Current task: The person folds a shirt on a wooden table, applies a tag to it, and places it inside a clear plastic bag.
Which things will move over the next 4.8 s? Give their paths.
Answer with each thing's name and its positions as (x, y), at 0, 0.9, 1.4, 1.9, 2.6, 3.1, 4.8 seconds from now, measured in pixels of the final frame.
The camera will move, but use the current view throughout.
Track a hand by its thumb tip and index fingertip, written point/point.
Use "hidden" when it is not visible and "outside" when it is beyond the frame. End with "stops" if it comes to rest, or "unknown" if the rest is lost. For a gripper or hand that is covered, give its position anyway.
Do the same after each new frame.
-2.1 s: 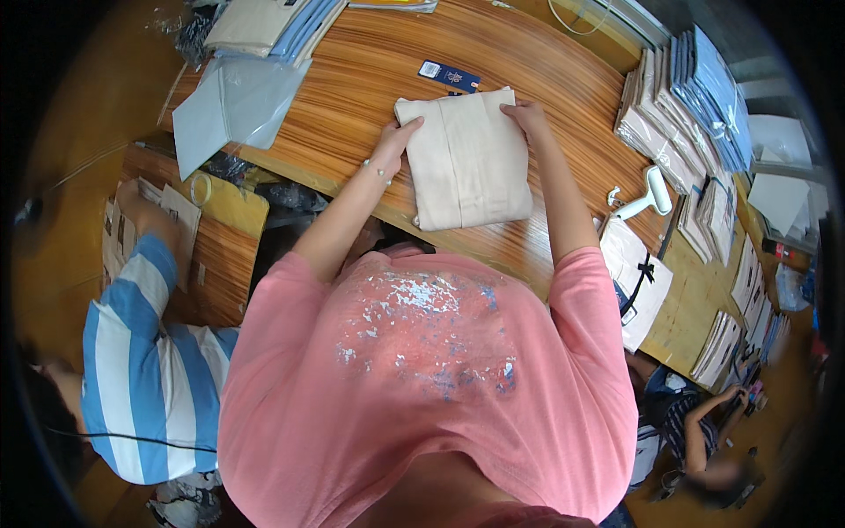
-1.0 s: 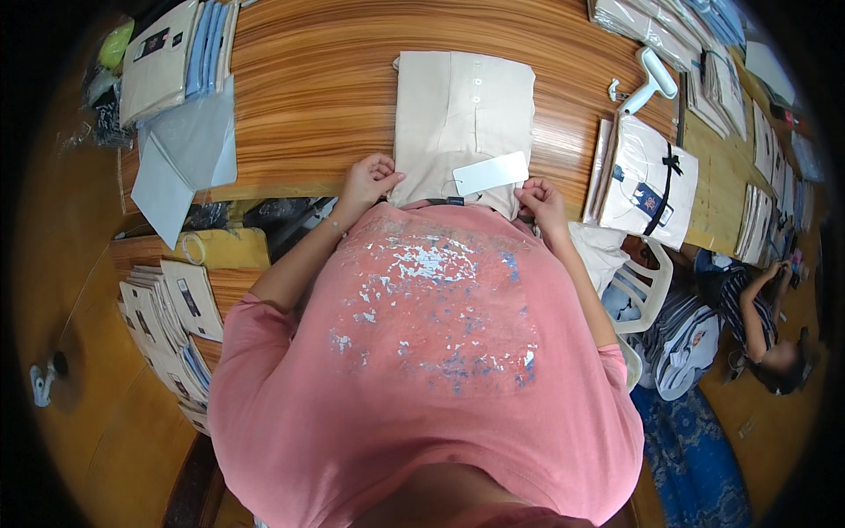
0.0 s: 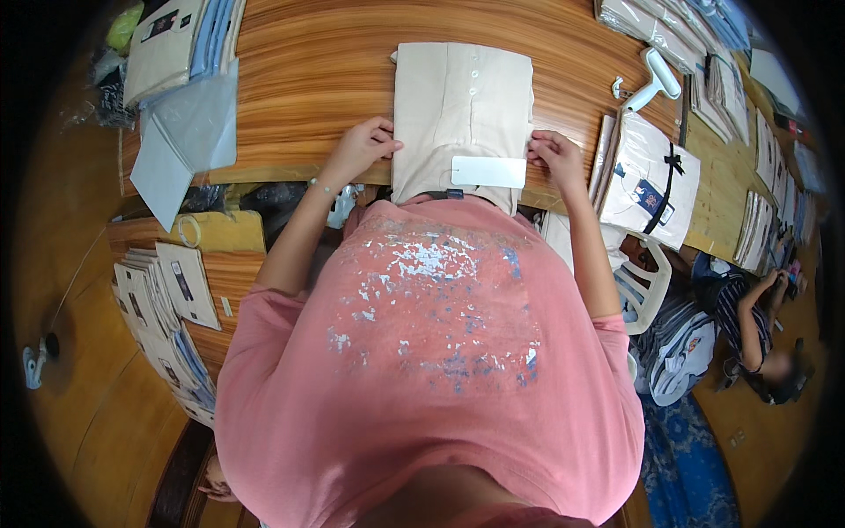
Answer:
navy hang tag with white back: (488, 172) (488, 172) (488, 172) (488, 172) (501, 171) (517, 166) (479, 135)
left hand: (399, 148)/(391, 137) (409, 59)/(397, 54) (399, 68)/(406, 69) (403, 104)/(399, 92) (400, 189)/(396, 178) (468, 173)/(469, 163) (458, 183)/(459, 167)
right hand: (534, 141)/(532, 140) (524, 92)/(525, 88) (530, 97)/(523, 93) (534, 118)/(526, 107) (526, 177)/(529, 169) (546, 158)/(544, 145) (496, 157)/(496, 161)

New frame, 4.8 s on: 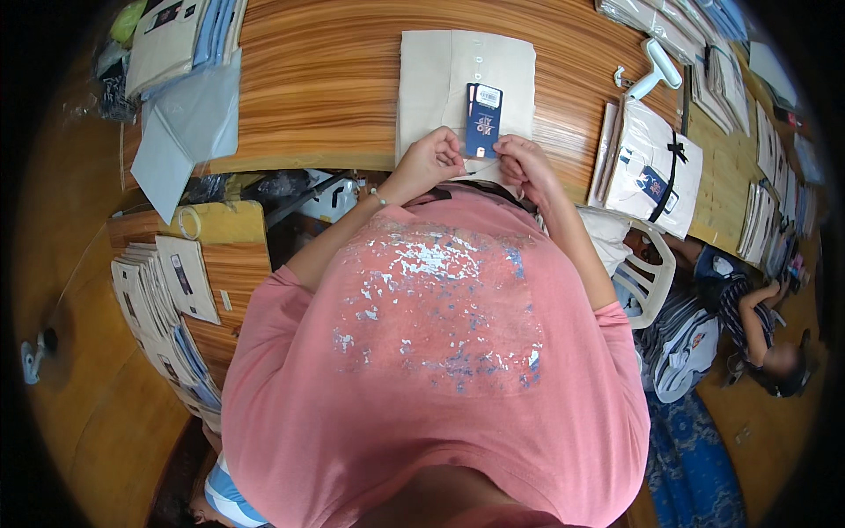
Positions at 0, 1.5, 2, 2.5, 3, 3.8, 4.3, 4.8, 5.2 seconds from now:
navy hang tag with white back: (483, 121) (485, 107) (487, 107) (482, 104) (478, 106) (486, 98) stops
left hand: (462, 169)/(463, 153) (459, 186)/(476, 172) (447, 145)/(448, 110) (444, 152)/(454, 126) unknown
right hand: (501, 143)/(500, 147) (507, 130)/(512, 129) (497, 145)/(497, 126) (482, 124)/(504, 96) (478, 120)/(493, 100) (503, 100)/(504, 69) (256, 417)/(222, 403) (249, 112)/(234, 105) (226, 116)/(225, 112)

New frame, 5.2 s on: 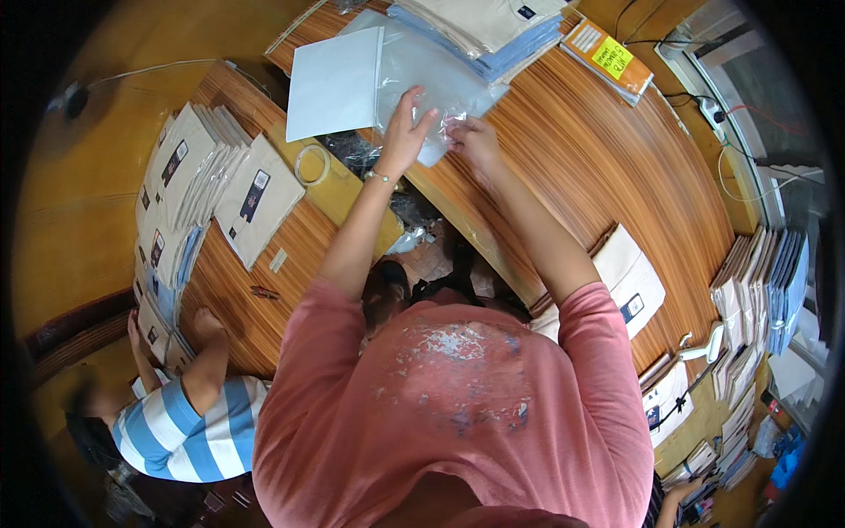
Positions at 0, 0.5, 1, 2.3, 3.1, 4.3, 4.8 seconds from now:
clear plastic bag: (429, 92) (454, 93) (534, 153) (681, 261) (679, 297) (654, 286) (650, 338)
left hand: (439, 113)/(430, 93) (448, 92)/(439, 83) (604, 217)/(610, 207) (677, 191)/(680, 174) (695, 240)/(696, 224) (690, 269)/(693, 264) (700, 303)/(711, 296)
right hand: (445, 125)/(443, 118) (500, 124)/(501, 118) (661, 192)/(643, 176) (730, 292)/(731, 281) (731, 307)/(726, 303) (689, 278)/(686, 269) (705, 314)/(701, 302)

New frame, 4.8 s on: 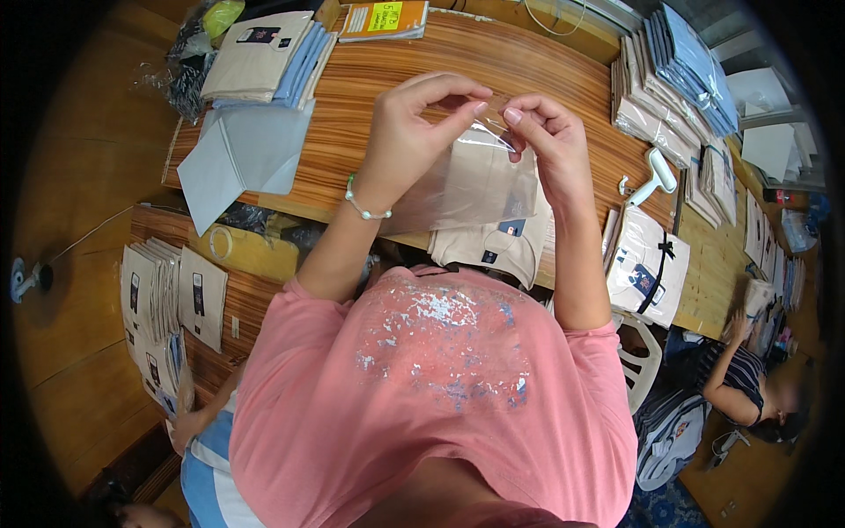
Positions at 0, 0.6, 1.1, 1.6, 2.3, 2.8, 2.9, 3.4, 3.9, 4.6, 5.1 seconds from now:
clear plastic bag: (462, 178) (482, 167) (467, 169) (462, 176) (457, 174) (453, 172) (466, 159) (430, 130) (426, 119) (446, 117) (446, 117)
left hand: (480, 108)/(481, 92) (496, 123)/(496, 108) (485, 125)/(487, 120) (474, 112)/(472, 109) (481, 112)/(481, 108) (488, 106)/(491, 115) (486, 101)/(489, 106) (416, 55)/(428, 65) (386, 44)/(391, 47) (381, 40)/(383, 49) (381, 47)/(378, 54)
right hand: (507, 113)/(499, 109) (513, 123)/(507, 116) (504, 132)/(505, 125) (502, 132)/(504, 128) (507, 122)/(504, 123) (507, 117)/(503, 110) (510, 114)/(511, 98) (480, 138)/(496, 115) (503, 114)/(503, 108) (533, 118)/(521, 122) (536, 115)/(523, 120)

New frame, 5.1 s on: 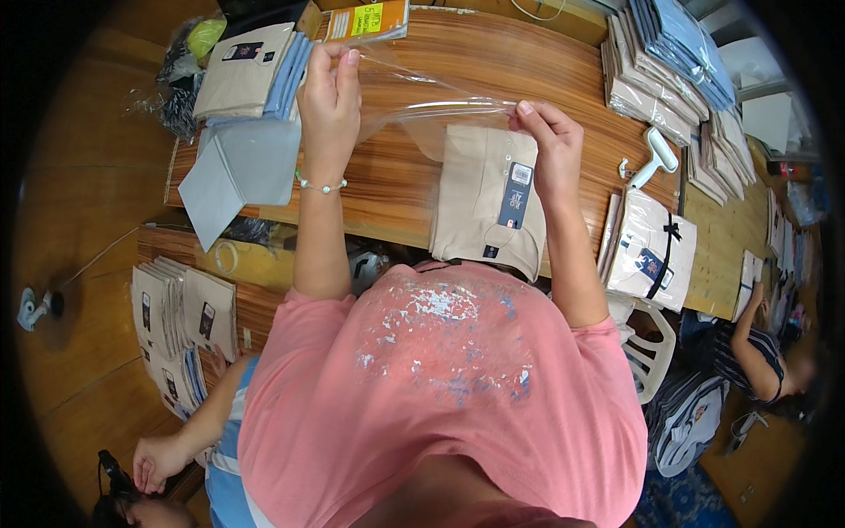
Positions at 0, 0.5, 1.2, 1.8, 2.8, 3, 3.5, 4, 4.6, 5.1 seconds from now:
clear plastic bag: (429, 116) (430, 119) (427, 117) (433, 136) (428, 144) (426, 145) (427, 154) (420, 147) (419, 139) (428, 130)
left hand: (356, 54)/(354, 61) (358, 56)/(355, 61) (373, 58)/(372, 63) (438, 126)/(435, 71) (440, 131)/(437, 57) (441, 134)/(441, 56) (435, 138)/(437, 67) (418, 124)/(414, 52) (408, 118)/(400, 45) (410, 104)/(389, 36)
right hand: (522, 105)/(509, 111) (526, 102)/(514, 107) (511, 113)/(503, 95) (482, 105)/(475, 116) (500, 119)/(496, 126) (505, 115)/(499, 122) (508, 113)/(505, 120) (512, 127)/(511, 138) (511, 133)/(510, 133) (506, 117)/(499, 109)

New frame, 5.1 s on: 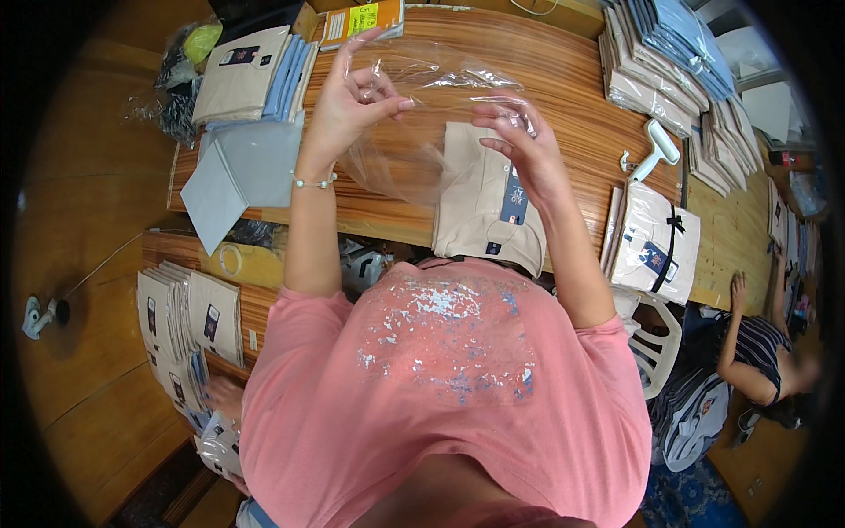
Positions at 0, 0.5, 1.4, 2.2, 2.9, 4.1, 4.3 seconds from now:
clear plastic bag: (425, 127) (441, 113) (451, 117) (443, 122) (496, 60) (499, 88) (502, 86)
left hand: (406, 102)/(382, 34) (353, 63)/(366, 54) (331, 75)/(343, 79) (352, 78)/(352, 70) (405, 41)/(417, 39) (442, 118)/(445, 115) (451, 116)/(453, 115)
right hand: (504, 112)/(497, 104) (537, 97)/(525, 85) (577, 110)/(566, 103) (552, 105)/(541, 96) (569, 60)/(561, 52) (552, 127)/(551, 121) (555, 130)/(557, 122)

